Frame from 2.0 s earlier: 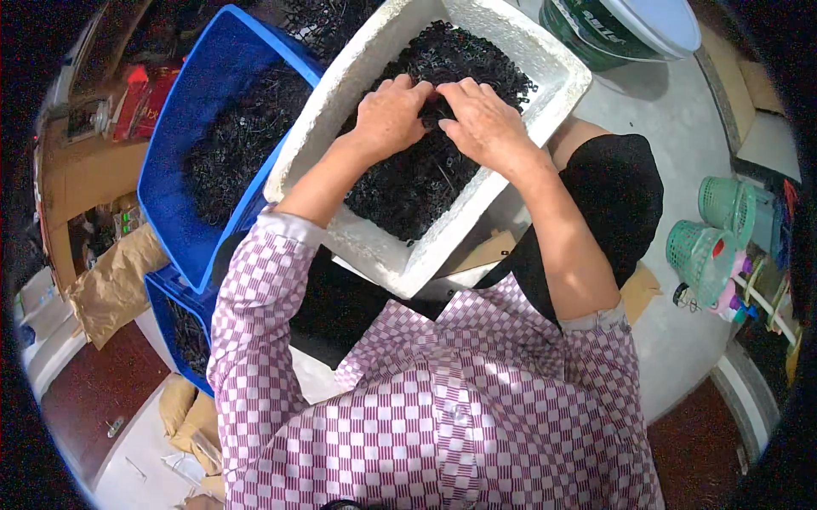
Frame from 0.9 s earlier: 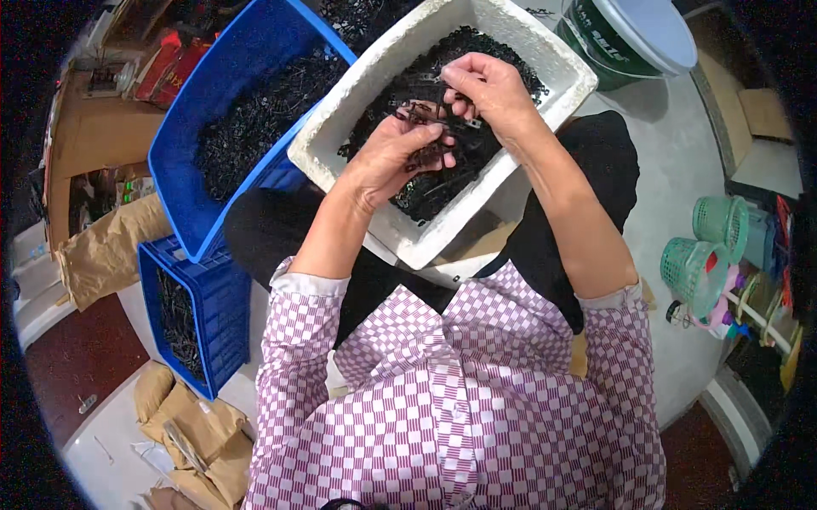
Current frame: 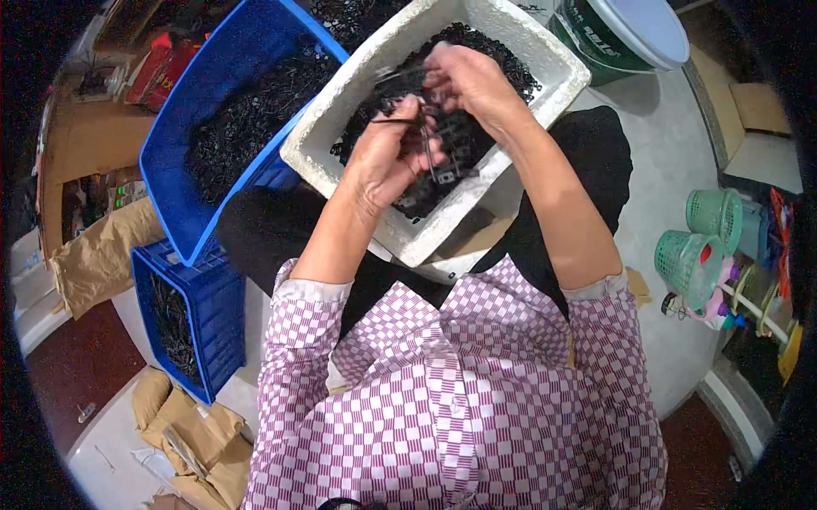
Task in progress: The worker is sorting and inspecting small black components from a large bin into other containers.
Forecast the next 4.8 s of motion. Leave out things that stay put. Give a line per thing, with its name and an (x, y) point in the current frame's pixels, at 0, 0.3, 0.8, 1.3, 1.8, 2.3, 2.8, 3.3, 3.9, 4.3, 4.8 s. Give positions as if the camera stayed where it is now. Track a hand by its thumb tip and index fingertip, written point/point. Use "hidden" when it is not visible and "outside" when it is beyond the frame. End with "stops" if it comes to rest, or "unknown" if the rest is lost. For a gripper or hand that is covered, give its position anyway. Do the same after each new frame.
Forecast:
bunch of black plastic sprues with small parts: (419, 117) (398, 100) (399, 93) (369, 107) (376, 102) (367, 103) (379, 91) (389, 83) (359, 104) (370, 97) (354, 111)
left hand: (414, 96)/(428, 109) (381, 85)/(394, 98) (392, 84)/(410, 95) (333, 85)/(350, 91) (348, 84)/(365, 90) (336, 84)/(352, 87) (370, 83)/(384, 91) (386, 76)/(395, 88) (324, 87)/(343, 90) (351, 86)/(366, 90) (328, 97)/(345, 97)
right hand: (436, 50)/(428, 66) (447, 72)/(430, 97) (425, 67)/(421, 82) (436, 60)/(424, 78) (456, 50)/(443, 59) (390, 106)/(388, 99) (431, 75)/(430, 77) (409, 94)/(407, 100) (401, 120)/(401, 124) (418, 101)/(421, 99) (392, 119)/(386, 112)

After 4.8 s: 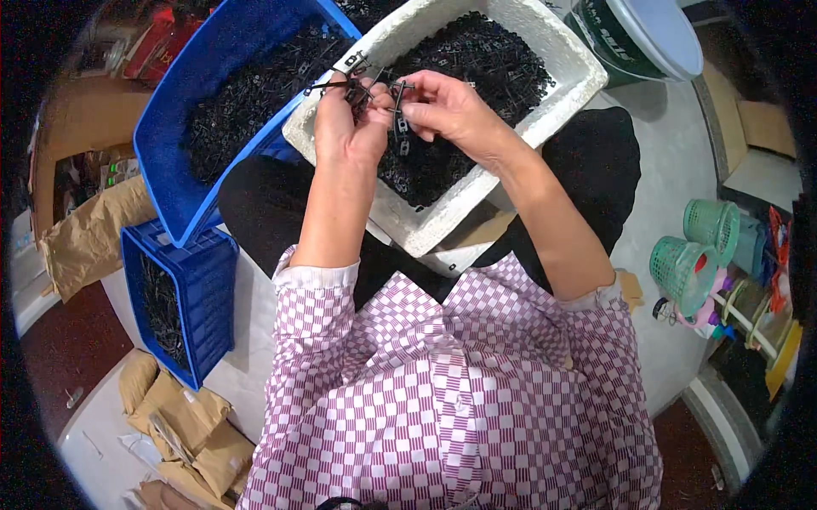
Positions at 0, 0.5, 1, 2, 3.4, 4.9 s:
bunch of black plastic sprues with small parts: (365, 91) (370, 85) (407, 85) (413, 84) (416, 101) (375, 92)
left hand: (337, 74)/(355, 76) (353, 73)/(368, 73) (404, 77)/(416, 90) (410, 79)/(421, 97) (426, 105)/(429, 120) (347, 72)/(372, 79)
right hand: (405, 101)/(400, 94) (420, 82)/(423, 78) (430, 80)/(425, 84) (436, 74)/(442, 71) (442, 71)/(439, 84) (448, 70)/(451, 68)

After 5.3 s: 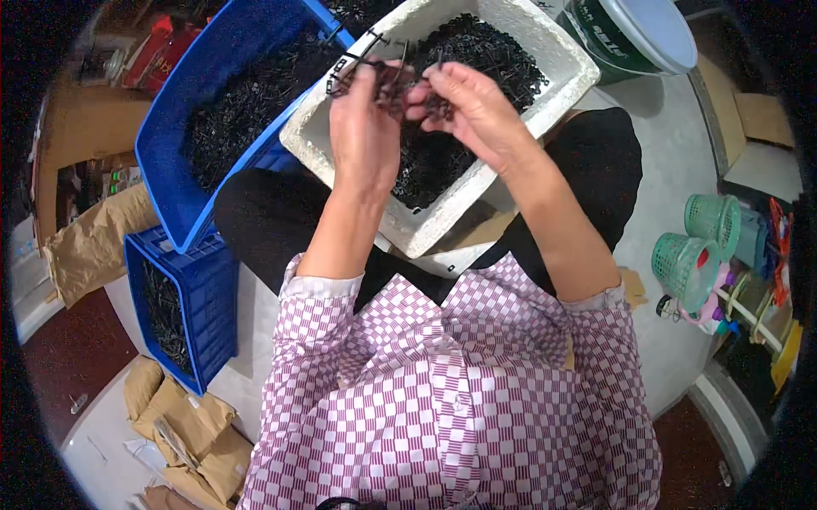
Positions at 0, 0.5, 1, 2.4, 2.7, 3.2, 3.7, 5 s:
bunch of black plastic sprues with small parts: (383, 82) (403, 93) (423, 104) (436, 104) (413, 107) stops
left hand: (367, 68)/(391, 66) (395, 101)/(405, 86) (414, 85)/(413, 80) (430, 79)/(436, 96) (399, 82)/(409, 99) (398, 78)/(408, 93) (385, 78)/(397, 91) (400, 83)/(408, 92)
right hand: (436, 72)/(419, 80) (447, 109)/(452, 122) (485, 30)/(448, 62) (461, 47)/(454, 55) (459, 55)/(448, 56) (426, 79)/(423, 78) (417, 81)/(412, 74) (446, 42)/(442, 52)

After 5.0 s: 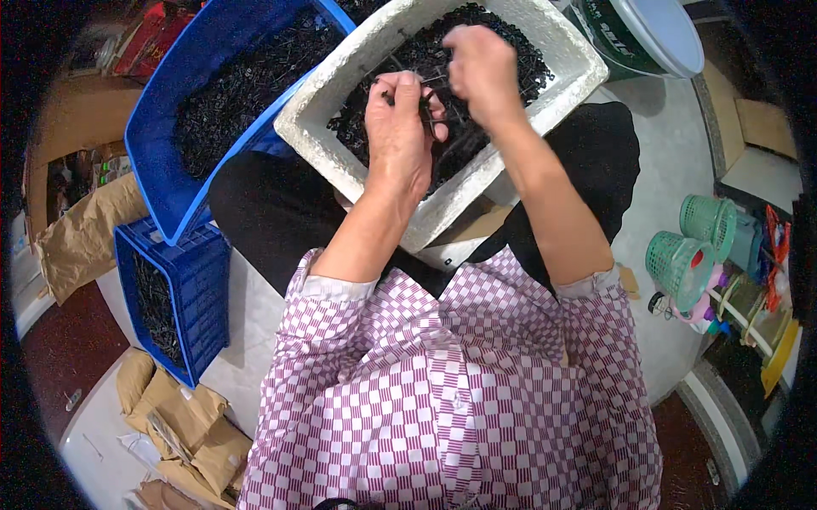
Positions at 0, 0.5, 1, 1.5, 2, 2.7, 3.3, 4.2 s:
bunch of black plastic sprues with small parts: (419, 94) (422, 110) (405, 98) (390, 90) (383, 84) (365, 95) (381, 88) (377, 80)
left hand: (405, 72)/(412, 81) (414, 81)/(412, 92) (386, 79)/(393, 83) (378, 63)/(383, 72) (358, 60)/(373, 70) (347, 77)/(372, 86) (370, 70)/(391, 83) (361, 63)/(385, 79)
right hand: (452, 30)/(447, 41) (418, 71)/(422, 84) (426, 82)/(419, 86) (420, 69)/(431, 57) (415, 73)/(410, 75) (427, 66)/(420, 63) (405, 93)/(416, 94) (403, 97)/(400, 96)

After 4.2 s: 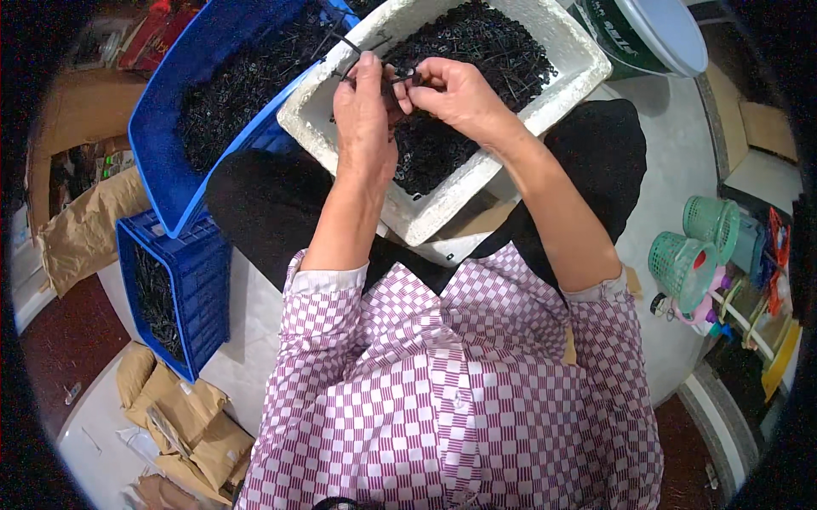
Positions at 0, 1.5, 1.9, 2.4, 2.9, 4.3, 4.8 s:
bunch of black plastic sprues with small parts: hidden hidden hidden (464, 77) (441, 60) (375, 75) (380, 68)
left hand: (364, 54)/(389, 70) outside (433, 73)/(428, 64) (413, 117)/(403, 101) (427, 66)/(430, 66) (364, 57)/(375, 66) (361, 55)/(375, 59)
right hand: (407, 89)/(403, 88) (401, 124)/(398, 112) (491, 79)/(486, 56) (507, 34)/(504, 37) (475, 33)/(466, 41) (454, 41)/(437, 53) (412, 64)/(417, 69)

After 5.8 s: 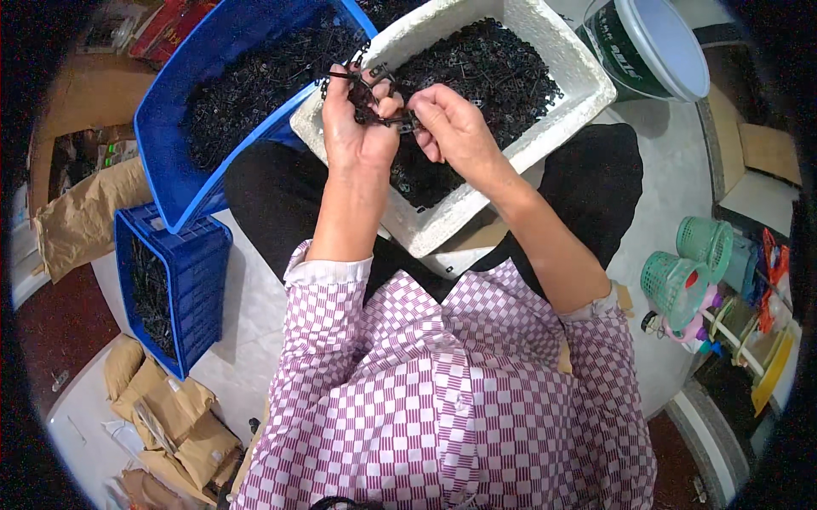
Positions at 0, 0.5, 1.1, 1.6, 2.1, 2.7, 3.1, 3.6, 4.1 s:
bunch of black plastic sprues with small parts: (368, 94) (366, 90) (379, 90) (395, 80) (412, 88) (439, 99) (452, 102) (449, 110) (461, 129)
left hand: (336, 65)/(355, 69) (330, 57)/(356, 59) (347, 67)/(368, 69) (380, 64)/(392, 76) (410, 73)/(416, 90) (438, 93)/(440, 106) (453, 111)/(460, 115) (452, 120)/(456, 119) (463, 141)/(457, 147)
right hand: (420, 99)/(413, 111) (421, 98)/(414, 112) (419, 87)/(413, 92) (439, 80)/(435, 84) (479, 56)/(462, 65) (495, 53)/(482, 60) (482, 63)/(478, 58) (508, 63)/(501, 58) (476, 83)/(471, 92)

